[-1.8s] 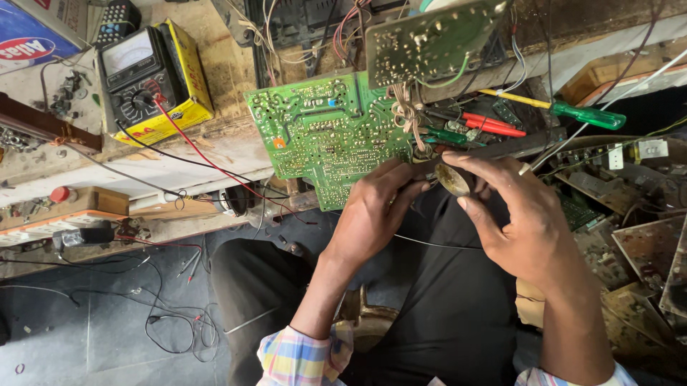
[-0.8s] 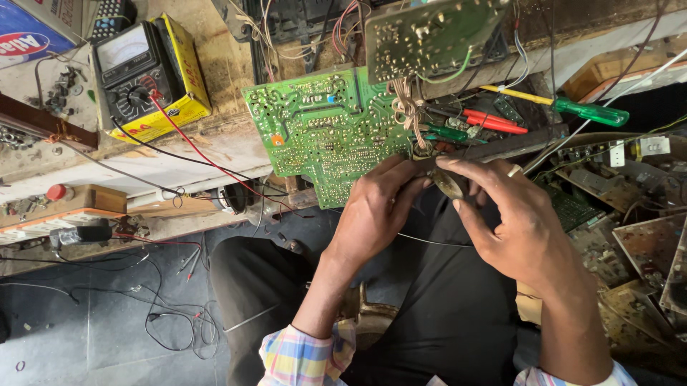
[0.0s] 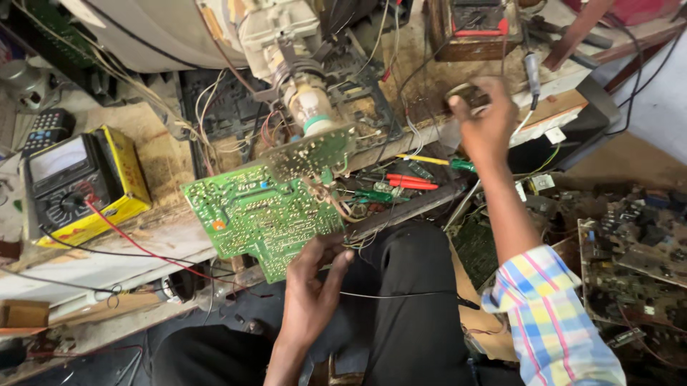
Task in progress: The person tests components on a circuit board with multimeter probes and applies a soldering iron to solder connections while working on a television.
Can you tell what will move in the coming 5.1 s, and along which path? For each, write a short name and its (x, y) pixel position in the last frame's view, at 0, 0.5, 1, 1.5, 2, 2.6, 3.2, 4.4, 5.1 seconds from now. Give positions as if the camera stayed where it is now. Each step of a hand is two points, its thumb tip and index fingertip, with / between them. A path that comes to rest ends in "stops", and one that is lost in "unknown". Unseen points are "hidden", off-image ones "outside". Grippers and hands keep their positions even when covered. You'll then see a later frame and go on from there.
small round flux tin: (464, 96) (445, 93) stops
soldering iron with pale lavender handle: (531, 69) (536, 53) (595, 74) (541, 115) (535, 118) (493, 116) (480, 116) (500, 260) (435, 308)
left hand: (347, 254)/(344, 241) (319, 274)/(318, 259) (318, 275)/(316, 261) (312, 291)/(310, 277) (316, 292)/(314, 278) (312, 299)/(310, 282) (311, 299)/(310, 285) (347, 256)/(339, 245) (348, 250)/(344, 249)
right hand: (453, 100)/(473, 83) (548, 91)/(527, 66) (598, 78)/(609, 71) (547, 114)/(551, 117) (538, 121)/(544, 124) (500, 120)/(506, 119) (488, 120)/(494, 118) (525, 291)/(534, 272) (450, 321)/(462, 298)

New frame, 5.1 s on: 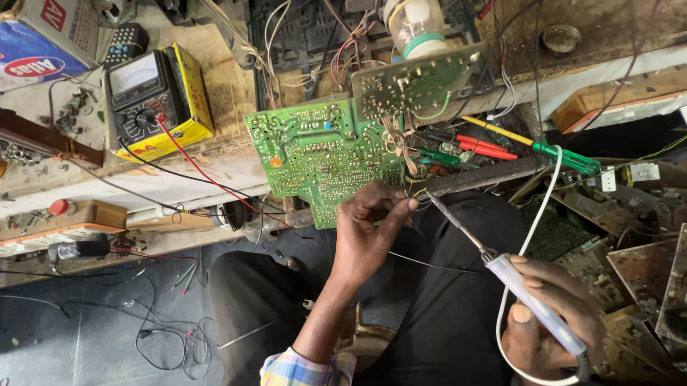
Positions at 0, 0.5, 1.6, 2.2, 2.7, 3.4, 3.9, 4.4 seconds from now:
right hand: (521, 300)/(541, 278) (513, 297)/(531, 275) (519, 296)/(536, 274) (518, 298)/(537, 277) (517, 298)/(535, 276) (514, 297)/(534, 275) stops

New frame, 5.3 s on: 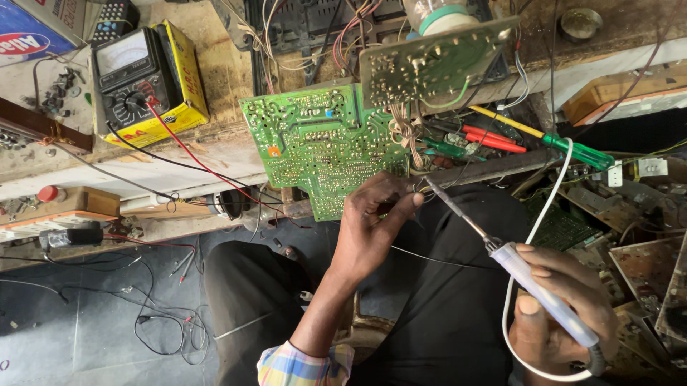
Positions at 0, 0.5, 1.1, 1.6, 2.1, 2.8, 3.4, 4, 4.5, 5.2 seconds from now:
soldering iron with pale lavender handle: (520, 268) (524, 271) (515, 271) (515, 271) (515, 269) (530, 269) (535, 270) (531, 270) (650, 234) outside
left hand: (418, 199)/(413, 201) (418, 198)/(413, 198) (420, 199)/(418, 196) (421, 197)/(416, 197) (420, 197)/(418, 192) (421, 198)/(416, 196) (422, 197)/(417, 196) (422, 196)/(417, 196) (427, 190)/(422, 189) (419, 191)/(417, 182)
right hand: (522, 292)/(540, 274) (529, 296)/(543, 278) (522, 288)/(538, 268) (522, 289)/(535, 268) (519, 286)/(534, 268) (536, 288)/(552, 270) (542, 290)/(554, 274) (536, 293)/(553, 275) (642, 264)/(661, 235) outside

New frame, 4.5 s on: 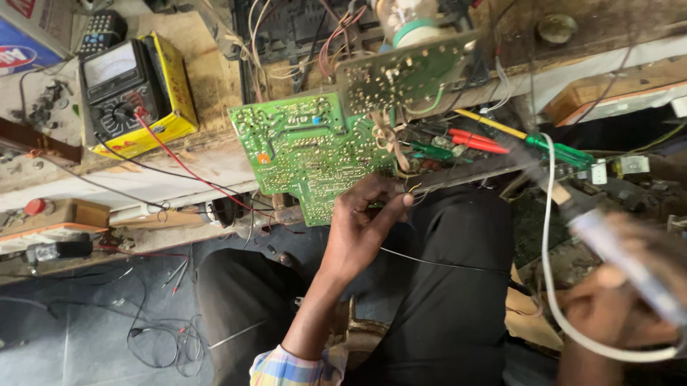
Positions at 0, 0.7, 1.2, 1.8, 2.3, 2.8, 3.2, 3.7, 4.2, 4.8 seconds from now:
small round flux tin: (556, 29) (556, 29) (557, 41) (440, 195) (427, 204) (423, 208) (430, 202) (413, 202) (412, 205) (437, 196)
soldering iron with pale lavender handle: (603, 238) outside outside stops
right hand: (606, 265)/(622, 237) outside/(676, 6) (548, 57)/(575, 22) (437, 217)/(466, 174) (426, 224)/(449, 187) (423, 229)/(440, 195) (427, 223)/(447, 188) (420, 219)/(431, 188) (417, 223)/(425, 194) (438, 215)/(447, 191)

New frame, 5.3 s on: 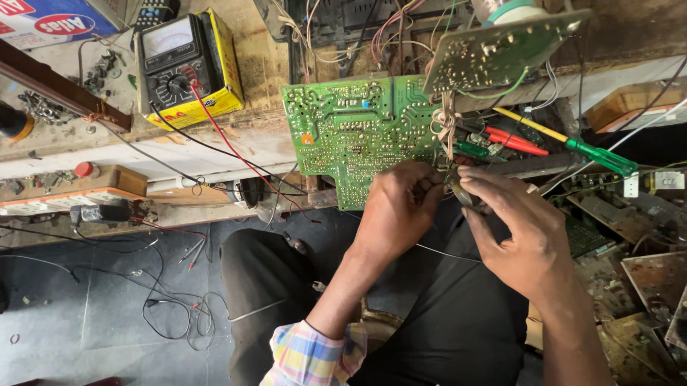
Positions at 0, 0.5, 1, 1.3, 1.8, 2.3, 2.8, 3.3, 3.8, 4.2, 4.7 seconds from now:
small round flux tin: (459, 189) (456, 193) (654, 94) hidden hidden hidden (632, 33) stops
red multimeter probe: hidden hidden hidden hidden (291, 215) (313, 224) (366, 267) (424, 316) (444, 277) (425, 261) (452, 236)
grey multimeter probe: hidden hidden hidden hidden hidden hidden (561, 280) (420, 275) (447, 270) (402, 297) (402, 296)
left hand: (439, 188)/(437, 181) (435, 191)/(435, 183) (440, 196)/(441, 174) (358, 188)/(352, 169) (280, 221)/(270, 211) (326, 229)/(322, 222) (369, 271)/(366, 272) (400, 318)/(418, 311) (301, 366)/(326, 356) (334, 340)/(339, 303) (420, 310)/(433, 270)
right hand: (468, 211)/(467, 180) (466, 213)/(464, 182) (628, 117)/(675, 94) (575, 103)/(602, 80) (524, 275)/(532, 259) (496, 281)/(507, 266) (555, 284)/(558, 273) (427, 319)/(427, 286) (446, 285)/(449, 267) (407, 329)/(410, 308) (411, 362)/(392, 344)

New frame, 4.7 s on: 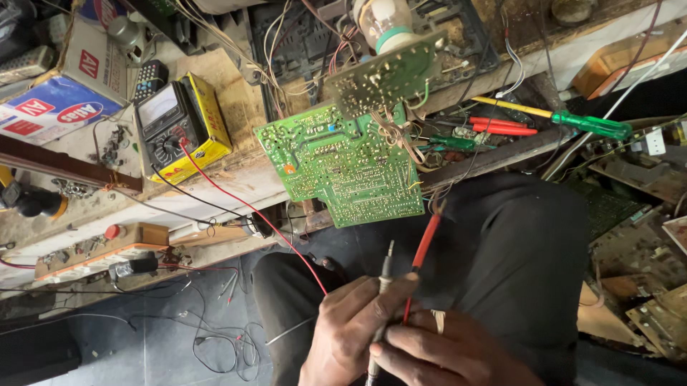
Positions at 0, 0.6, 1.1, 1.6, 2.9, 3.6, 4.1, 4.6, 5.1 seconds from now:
large green circuit board: (341, 161) (341, 161) (348, 160) (322, 174) (321, 210) (323, 198) (316, 182) (320, 176) (323, 159)
red multimeter probe: (426, 238) (498, 206) (451, 195) (465, 203) (480, 240) (479, 219) (457, 207) (463, 203) (466, 172)
grey multimeter probe: (381, 306) (317, 263) (340, 134) (272, 177) (252, 245) (258, 211) (266, 158) (270, 163) (273, 144)
left hand: (400, 317)/(403, 277) (349, 234)/(347, 208) (353, 113)/(345, 87) (290, 142)/(274, 128) (278, 224)/(255, 211) (280, 185)/(254, 169) (285, 139)/(261, 118) (285, 142)/(271, 120) (289, 126)/(281, 100)
right hand: (401, 370)/(375, 355) (475, 203)/(469, 187) (428, 200)/(424, 175) (413, 235)/(427, 201) (416, 244)/(434, 220) (420, 238)/(442, 205) (408, 228)/(432, 190) (414, 226)/(438, 186) (433, 193)/(447, 160)

